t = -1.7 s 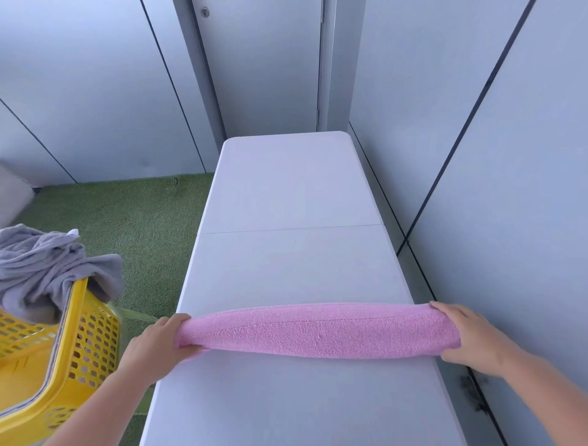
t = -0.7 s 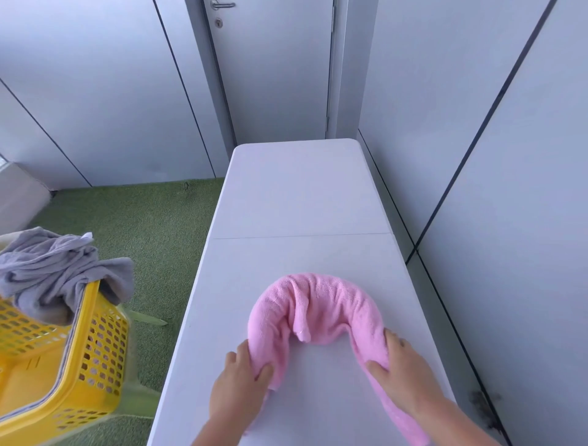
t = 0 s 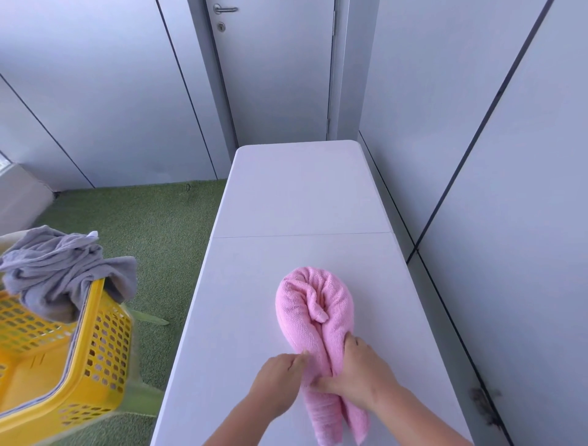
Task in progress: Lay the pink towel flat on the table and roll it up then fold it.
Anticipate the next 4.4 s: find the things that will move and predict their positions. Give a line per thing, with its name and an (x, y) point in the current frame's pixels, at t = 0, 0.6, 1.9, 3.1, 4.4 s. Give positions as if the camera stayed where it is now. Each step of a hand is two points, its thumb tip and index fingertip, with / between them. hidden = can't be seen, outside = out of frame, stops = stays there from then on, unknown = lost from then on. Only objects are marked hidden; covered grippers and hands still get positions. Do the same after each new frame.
pink towel: (317, 336) (331, 357) outside outside outside
left hand: (306, 353)/(295, 382) (310, 379)/(319, 308) (134, 440)/(124, 364) outside (17, 367)/(45, 358)
right hand: (309, 385)/(340, 341) (367, 360)/(338, 311) (195, 387)/(177, 333) outside/(4, 321) (7, 379)/(42, 368)

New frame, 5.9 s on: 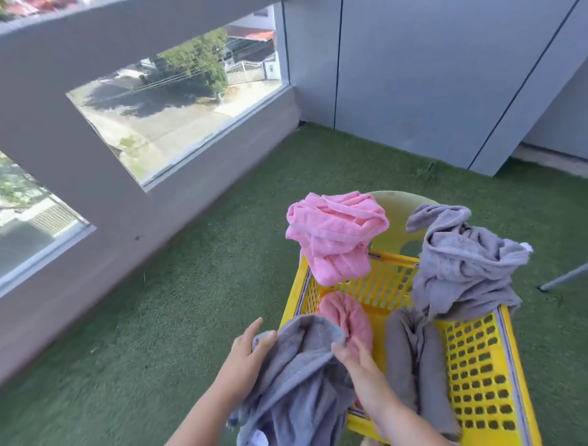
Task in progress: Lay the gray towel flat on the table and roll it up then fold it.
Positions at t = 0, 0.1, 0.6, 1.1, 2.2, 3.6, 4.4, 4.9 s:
gray towel: (299, 382) (298, 386) (312, 376) (399, 377) hidden outside outside outside
left hand: (274, 333)/(264, 320) (277, 342)/(269, 330) (291, 346)/(297, 347) (421, 365)/(413, 335) unknown
right hand: (331, 347)/(343, 332) (308, 359)/(318, 348) (308, 353)/(308, 346) (437, 359)/(428, 356) unknown

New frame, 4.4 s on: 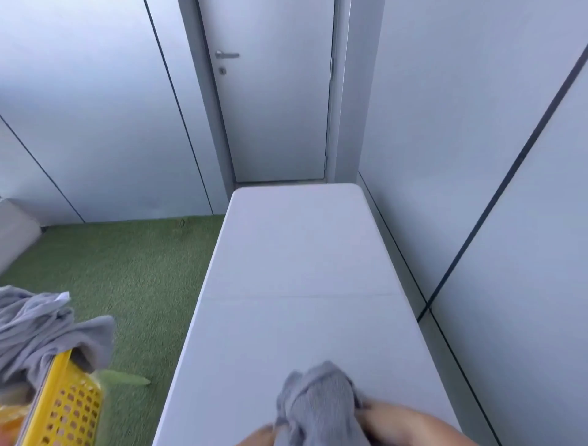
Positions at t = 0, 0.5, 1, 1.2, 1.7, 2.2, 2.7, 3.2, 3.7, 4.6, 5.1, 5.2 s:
gray towel: (295, 205) (274, 75) (291, 205) (294, 260) (302, 358) outside (304, 337) stops

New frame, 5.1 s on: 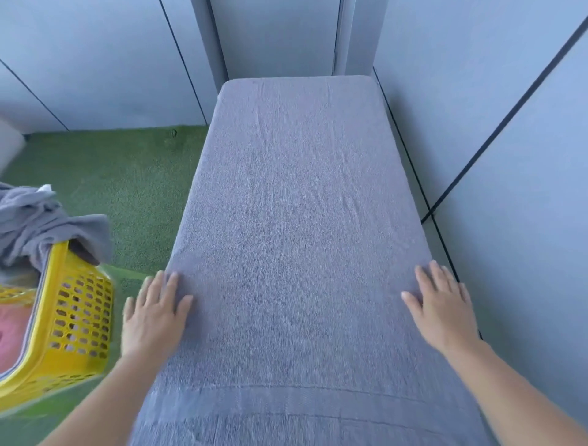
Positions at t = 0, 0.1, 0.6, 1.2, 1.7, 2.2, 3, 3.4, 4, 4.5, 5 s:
gray towel: (301, 239) (301, 239) (301, 239) (309, 249) (313, 244) (305, 246) (306, 242) (305, 238) (304, 231) (304, 229) (303, 223)
left hand: (188, 295)/(176, 277) (244, 306)/(235, 279) (216, 394)/(209, 355) outside outside outside outside/(139, 434) outside/(131, 436) (143, 420)/(153, 390) (144, 377)/(137, 399) (157, 390)/(164, 365)
right hand: (408, 291)/(421, 269) (356, 308)/(365, 278) (392, 393)/(402, 354) outside outside outside outside/(468, 426) outside (473, 419)/(456, 393) (460, 377)/(470, 400) (449, 384)/(437, 372)

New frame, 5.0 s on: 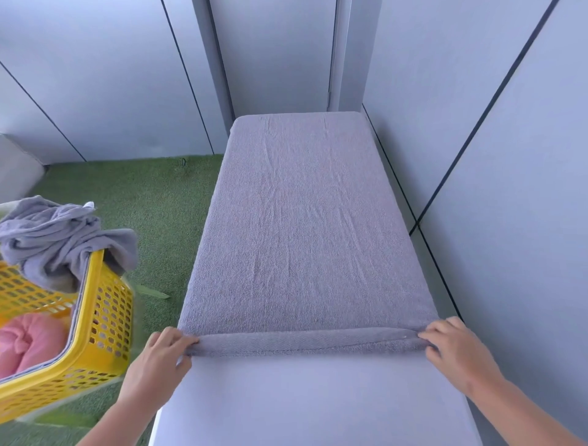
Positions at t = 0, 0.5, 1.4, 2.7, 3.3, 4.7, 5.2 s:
left hand: (188, 368)/(193, 347) (188, 336)/(195, 330) (192, 341)/(200, 321) (193, 326)/(202, 317) (198, 328)/(202, 335) (227, 328)/(227, 331) (233, 343)/(238, 327)
right hand: (434, 357)/(423, 348) (430, 338)/(417, 327) (426, 343)/(414, 324) (421, 317)/(411, 318) (416, 317)/(413, 327) (384, 317)/(391, 324) (386, 323)/(379, 320)

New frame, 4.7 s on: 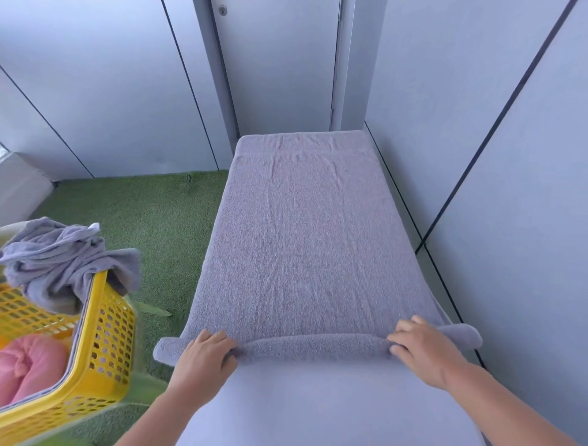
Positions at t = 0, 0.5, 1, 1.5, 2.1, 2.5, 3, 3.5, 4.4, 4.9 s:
gray towel: (311, 254) (311, 254) (312, 257) (311, 260) (311, 258) (310, 259) (310, 265) (311, 263) (312, 270) (312, 267)
left hand: (230, 357)/(229, 360) (235, 372)/(240, 354) (228, 354)/(232, 347) (225, 362)/(228, 360) (223, 368)/(229, 357) (219, 353)/(228, 342) (224, 356)/(225, 360) (224, 363)/(225, 359) (222, 351)/(226, 352) (224, 359)/(226, 354)
right hand: (393, 345)/(400, 353) (395, 352)/(387, 348) (399, 340)/(404, 340) (403, 341)/(403, 350) (401, 347)/(409, 355) (405, 339)/(394, 335) (398, 338)/(406, 352) (400, 348)/(399, 353) (398, 336)/(397, 346) (402, 345)/(403, 345)

